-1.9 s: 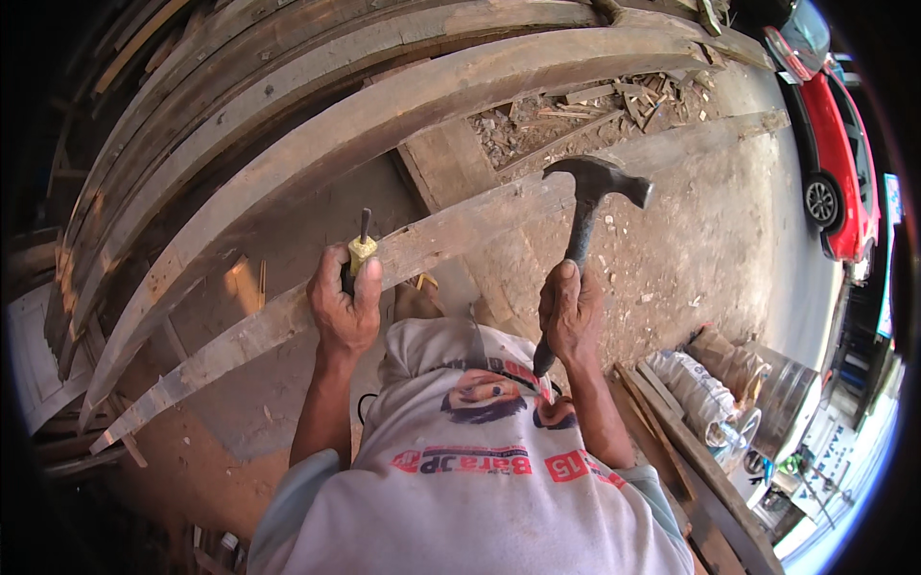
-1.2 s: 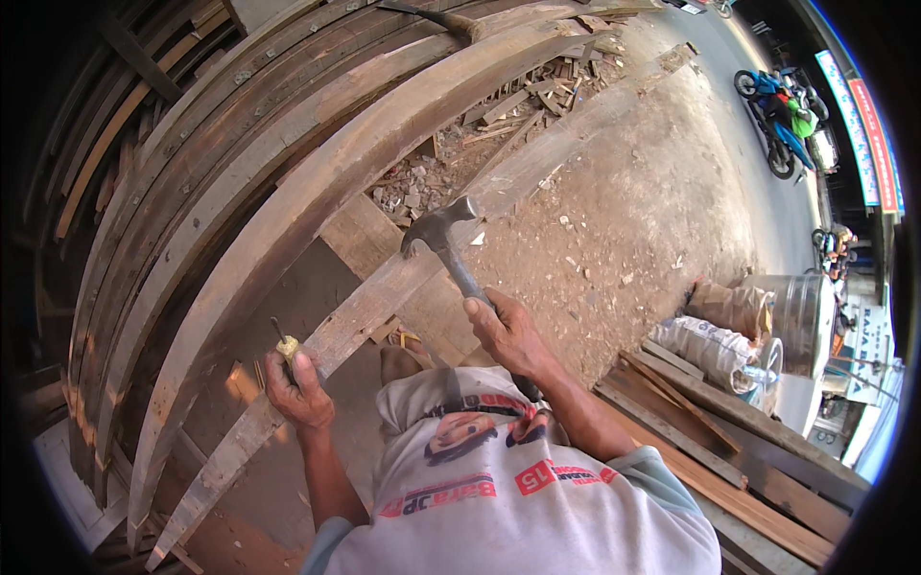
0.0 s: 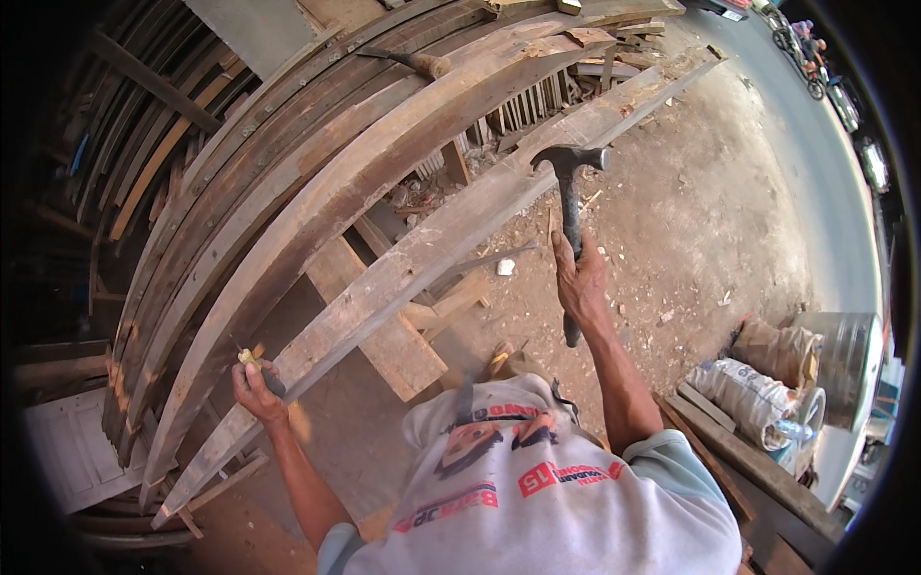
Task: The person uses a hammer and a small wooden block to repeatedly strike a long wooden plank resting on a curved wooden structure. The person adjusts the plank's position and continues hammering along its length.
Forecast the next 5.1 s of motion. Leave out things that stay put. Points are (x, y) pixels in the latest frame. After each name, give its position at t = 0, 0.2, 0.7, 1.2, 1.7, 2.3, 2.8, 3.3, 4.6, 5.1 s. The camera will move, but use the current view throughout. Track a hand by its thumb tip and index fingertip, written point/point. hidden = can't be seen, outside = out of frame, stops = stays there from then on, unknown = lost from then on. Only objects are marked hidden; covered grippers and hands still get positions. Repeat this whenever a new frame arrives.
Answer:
claw hammer with black handle: (571, 218) (561, 222) (547, 203) (561, 205) (635, 195) (667, 128) (676, 121) (670, 150) (698, 56) (708, 50)
black and yellow screwdriver: (253, 367) (251, 366) (242, 349) (295, 286) (491, 122) (613, 86) (609, 75) (614, 66) (623, 80) (634, 82)
left hand: (247, 361)/(262, 365) (242, 361)/(255, 362) (233, 348)/(231, 345) (279, 276)/(280, 264) (521, 123)/(484, 110) (632, 85)/(600, 79) (624, 73)/(608, 66) (634, 64)/(619, 62) (651, 93)/(634, 88) (663, 97)/(645, 83)
right hand: (556, 234)/(563, 246) (551, 237)/(562, 246) (545, 229)/(554, 232) (558, 227)/(556, 250) (638, 212)/(638, 228) (667, 137)/(667, 154) (684, 134)/(674, 149) (671, 158)/(664, 179) (725, 93)/(723, 84) (736, 86)/(733, 85)

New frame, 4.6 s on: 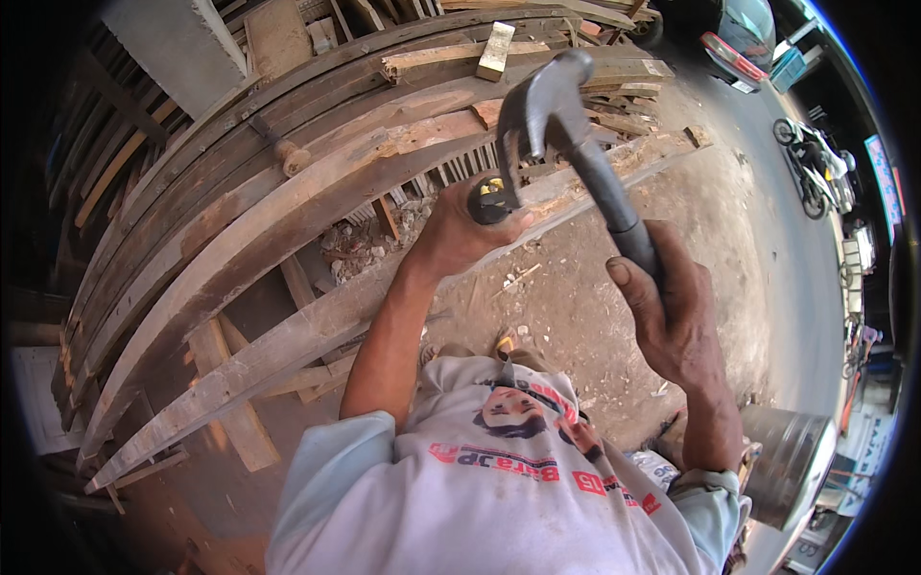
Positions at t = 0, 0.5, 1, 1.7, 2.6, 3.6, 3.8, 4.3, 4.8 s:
claw hammer with black handle: (602, 184) (621, 175) (645, 190) (647, 212) (532, 186) (460, 146) (470, 129) (510, 162) (520, 204)
black and yellow screwdriver: (491, 201) (504, 207) (513, 213) (505, 226) (501, 222) (480, 220) (488, 223) (479, 227) (502, 227)
left hand: (528, 223)/(508, 211) (540, 234)/(525, 207) (545, 242)/(531, 215) (527, 263)/(508, 202) (486, 210)/(482, 206) (471, 194)/(469, 176) (479, 187)/(474, 179) (473, 204)/(463, 202) (497, 245)/(487, 198)
right hand: (623, 262)/(640, 234) (645, 259)/(656, 241) (660, 266)/(670, 251) (587, 263)/(605, 253) (505, 256)/(522, 213) (510, 210)/(526, 174) (512, 205)/(524, 168) (511, 207)/(508, 194) (513, 235)/(515, 225)

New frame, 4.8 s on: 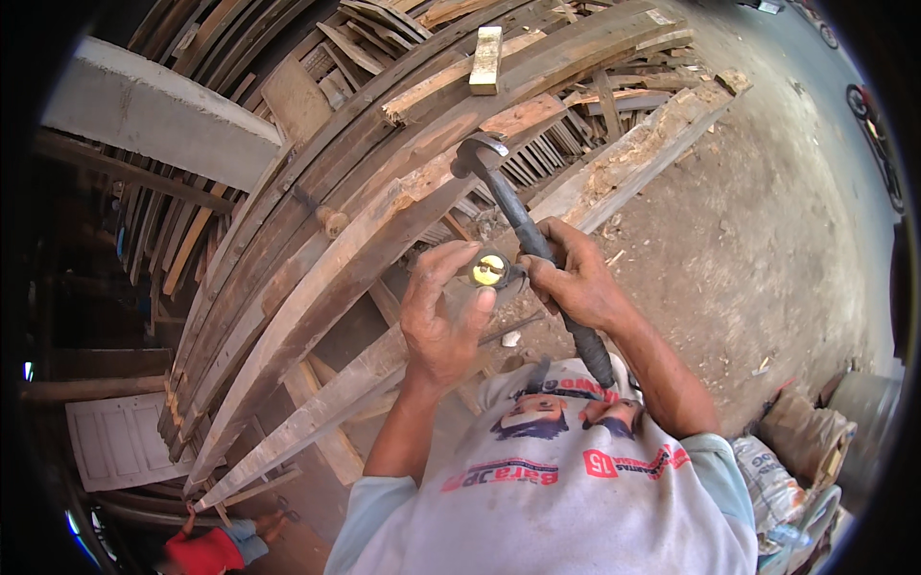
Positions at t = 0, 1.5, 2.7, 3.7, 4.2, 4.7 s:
claw hammer with black handle: (525, 230) (488, 199) (513, 204) stops
left hand: (489, 291)/(470, 247) (478, 272)/(479, 246) (474, 265)/(501, 246) (502, 298)/(496, 296) (504, 298)/(492, 292) (477, 298)/(469, 291)
right hand: (524, 264)/(529, 251) (508, 204)/(531, 209) (548, 289)/(553, 309) (511, 326)/(526, 322) (520, 315)/(529, 315) (526, 306)/(533, 303)

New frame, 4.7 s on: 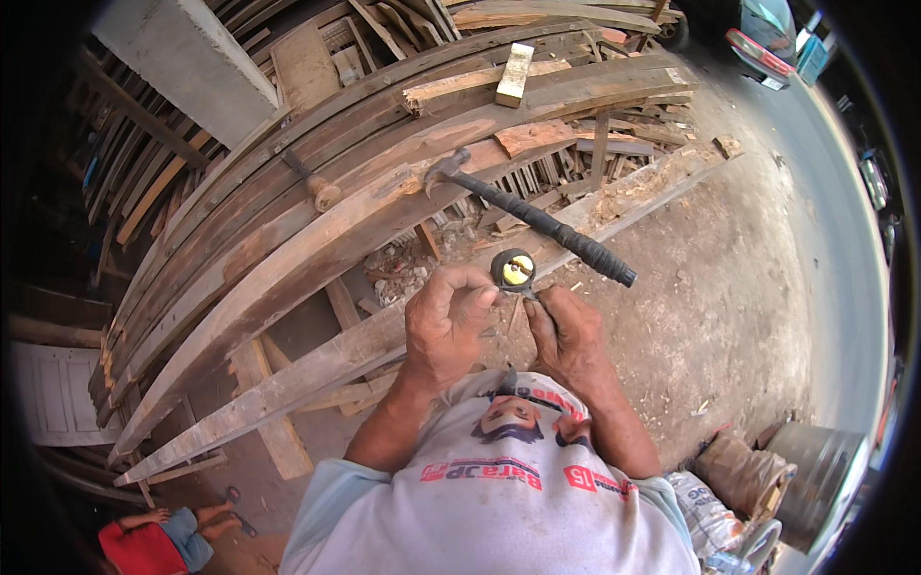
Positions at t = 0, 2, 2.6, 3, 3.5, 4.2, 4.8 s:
claw hammer with black handle: (524, 211) (516, 186) (612, 231) (768, 255) (595, 263) (609, 209) (568, 151)
black and yellow screwdriver: (512, 270) (508, 267) (524, 249) (518, 235) (515, 245) (462, 189) (488, 242)
long weathered wooden plank: (374, 338) (374, 338) (374, 338) (374, 338) (374, 338) (440, 297) (391, 331)
left hand: (492, 292)/(484, 284) (540, 275)/(522, 255) (560, 251)/(530, 239) (549, 238)/(526, 230) (555, 252)/(529, 234) (490, 168)/(482, 186) (524, 230)/(507, 239)
right hand: (529, 309)/(536, 307) (567, 241)/(588, 241) (621, 301)/(629, 287) (676, 292)/(682, 282) (630, 306)/(646, 296) (609, 244)/(618, 235) (591, 184)/(603, 170)

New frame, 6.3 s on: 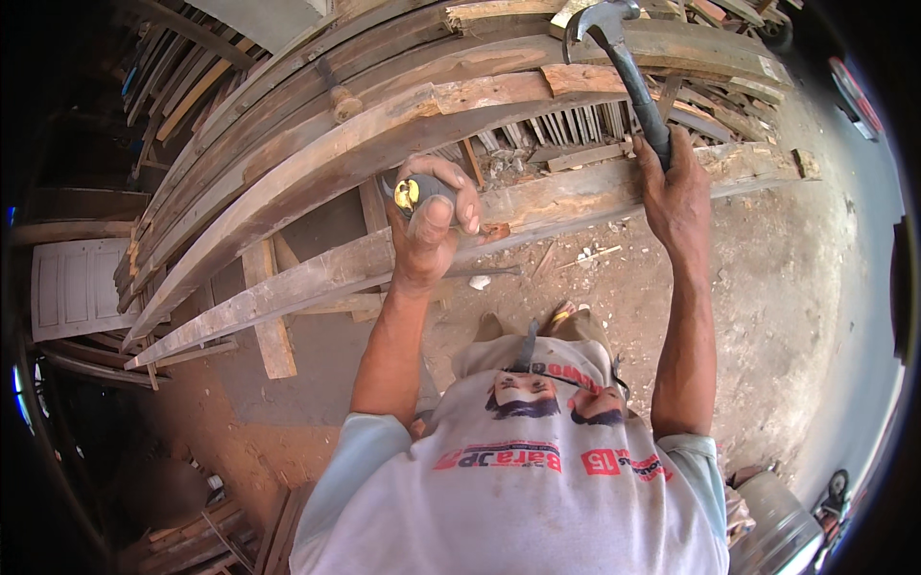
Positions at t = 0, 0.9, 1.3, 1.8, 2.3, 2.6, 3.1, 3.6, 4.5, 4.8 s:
claw hammer with black handle: (639, 95) (547, 251) (533, 255) (537, 254) (545, 250) hidden (641, 117) (635, 106) stops
black and yellow screwdriver: (426, 200) (460, 212) (469, 211) (480, 209) (492, 207) (489, 204) (448, 211) (496, 155) (494, 312) (437, 244)
long weathered wooden plank: (367, 259) (389, 250) (389, 250) (389, 250) (389, 250) (389, 250) (399, 241) (380, 247) (405, 238) (382, 250)
left hand: (441, 206)/(452, 184) (512, 224)/(496, 214) (518, 229)/(507, 212) (515, 230)/(501, 216) (520, 229)/(509, 215) (523, 231)/(510, 217) (487, 219)/(486, 213) (533, 147)/(525, 180) (525, 321)/(513, 316) (474, 237)/(474, 216)
right hand: (640, 143)/(658, 144) (571, 346)/(606, 307) (574, 324)/(609, 308) (572, 322)/(608, 307) (569, 325)/(614, 300) (597, 422)/(654, 349) (622, 161)/(646, 157) (625, 140)/(640, 141) (625, 142)/(645, 144) (625, 144)/(644, 147)

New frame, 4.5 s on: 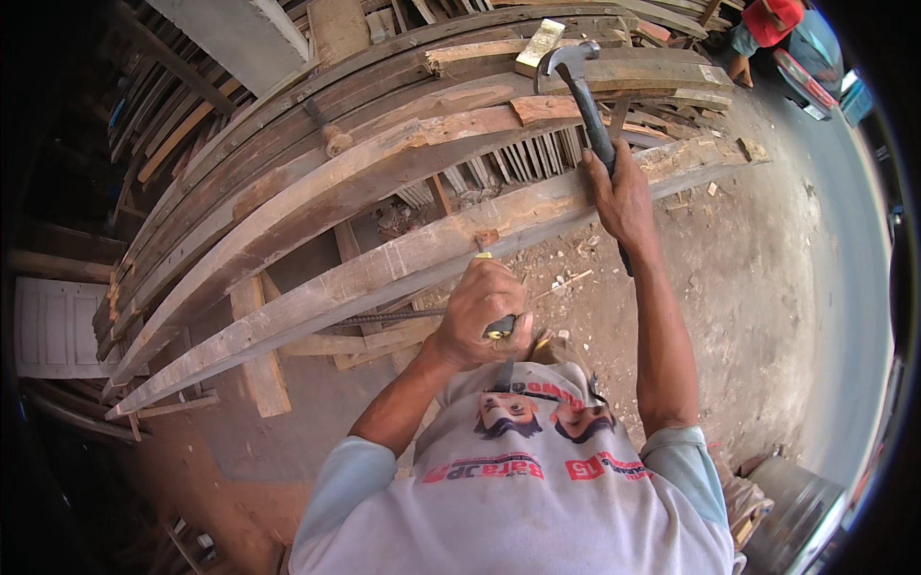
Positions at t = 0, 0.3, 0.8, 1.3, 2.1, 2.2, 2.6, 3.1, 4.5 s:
claw hammer with black handle: (591, 122) (595, 126) (594, 124) (687, 252) (625, 288) (743, 326) (676, 294) (712, 320) (637, 130)
black and yellow screwdriver: (494, 309) (446, 239) (499, 228) (569, 264) (546, 229) (551, 227) (556, 224) (551, 222) (539, 232)
long weathered wooden plank: (396, 266) (375, 277) (392, 264) (372, 274) stops
left hand: (522, 315)/(512, 311) (478, 228)/(474, 216) (545, 223)/(513, 207) (592, 255)/(584, 248) (575, 225)/(545, 210) (575, 220)/(546, 209) (575, 226)/(550, 214) (570, 215)/(544, 205) (597, 219)/(594, 208)
right hand: (588, 155)/(605, 157) (588, 157)/(605, 159) (590, 158)/(605, 156) (658, 273)/(659, 267) (615, 341)/(637, 334) (680, 362)/(688, 336) (638, 359)/(650, 346) (661, 354)/(659, 341) (617, 153)/(618, 160)

